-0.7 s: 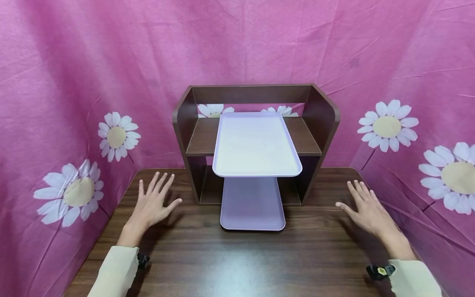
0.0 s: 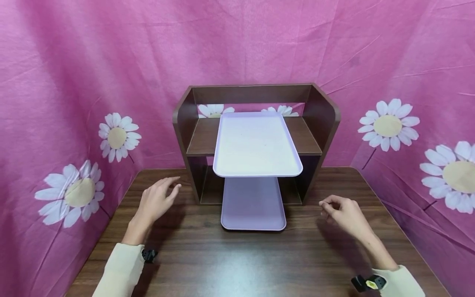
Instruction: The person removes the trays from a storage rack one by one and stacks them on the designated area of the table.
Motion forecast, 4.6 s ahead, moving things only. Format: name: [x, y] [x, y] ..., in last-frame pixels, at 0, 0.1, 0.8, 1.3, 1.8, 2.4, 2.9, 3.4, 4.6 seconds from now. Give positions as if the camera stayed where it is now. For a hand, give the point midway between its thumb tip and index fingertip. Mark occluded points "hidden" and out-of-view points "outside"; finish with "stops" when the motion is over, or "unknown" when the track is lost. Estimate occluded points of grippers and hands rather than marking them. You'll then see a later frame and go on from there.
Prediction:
lavender plastic tray: [252, 198] [252, 198] [252, 198] [252, 198] [252, 198] [252, 198] [258, 197] [261, 196] [263, 194]
left hand: [182, 183] [181, 182] [178, 169] [184, 158] [192, 150] stops
right hand: [328, 207] [324, 208] [289, 222] [275, 233] [269, 238] [272, 231] [275, 224] [281, 220] [287, 214]

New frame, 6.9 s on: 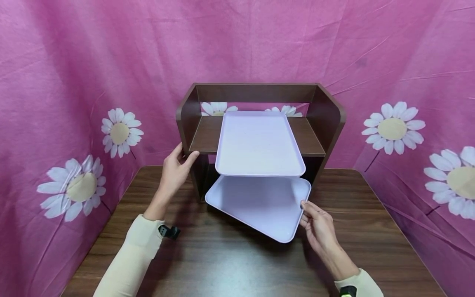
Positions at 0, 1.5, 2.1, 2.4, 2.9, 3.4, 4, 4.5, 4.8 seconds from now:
lavender plastic tray: [260, 202] [263, 207] [261, 217] [259, 224] [258, 235] [257, 242] stops
right hand: [307, 203] [318, 201] [316, 210] [314, 217] [313, 226] [312, 235] [309, 236] [306, 233] [309, 232]

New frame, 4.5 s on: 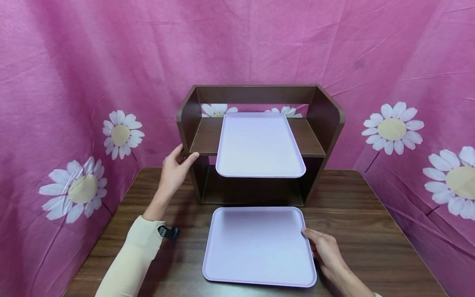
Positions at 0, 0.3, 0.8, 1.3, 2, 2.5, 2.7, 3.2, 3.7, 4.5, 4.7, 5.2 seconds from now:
right hand: [306, 234] [309, 232] [308, 235] [308, 236] [309, 233] [307, 222] [307, 220] [303, 211] [289, 197] [276, 180] [277, 180] [276, 171]

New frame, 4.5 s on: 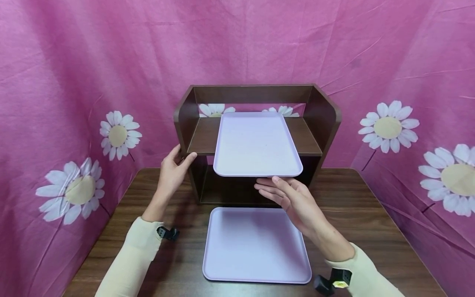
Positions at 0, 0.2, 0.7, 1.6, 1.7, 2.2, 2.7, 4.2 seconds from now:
lavender tray with whitish surface: [256, 143] [256, 143] [256, 143] [270, 142] [271, 142] [273, 143] [274, 143] [270, 143]
right hand: [274, 179] [274, 179] [274, 170] [295, 165] [299, 164] [306, 163] [306, 165] [311, 161]

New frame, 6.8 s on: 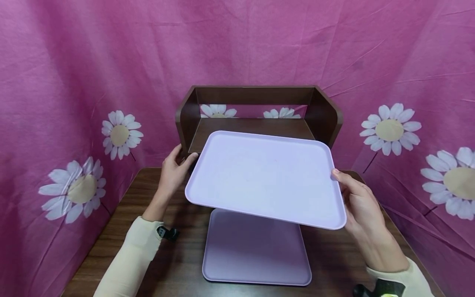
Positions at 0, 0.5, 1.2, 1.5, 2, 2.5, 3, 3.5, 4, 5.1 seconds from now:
lavender tray with whitish surface: [266, 177] [266, 185] [264, 198] [264, 204] [260, 212] [261, 216] [260, 223] [260, 231] [260, 238] [258, 242]
right hand: [341, 174] [341, 180] [337, 191] [334, 197] [328, 206] [325, 211] [322, 219] [318, 225] [313, 231] [308, 233]

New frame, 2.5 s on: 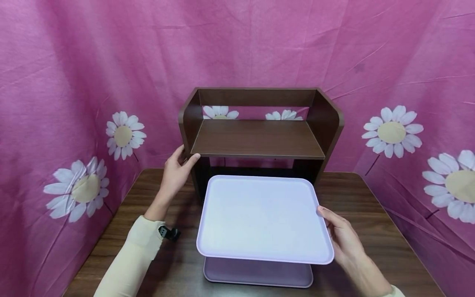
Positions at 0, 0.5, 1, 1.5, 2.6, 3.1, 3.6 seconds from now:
lavender tray with whitish surface: [263, 217] [262, 224] [262, 232] [261, 239] [259, 243] [258, 244] [257, 246]
right hand: [327, 212] [323, 220] [319, 227] [315, 232] [310, 234] [310, 237] [309, 239]

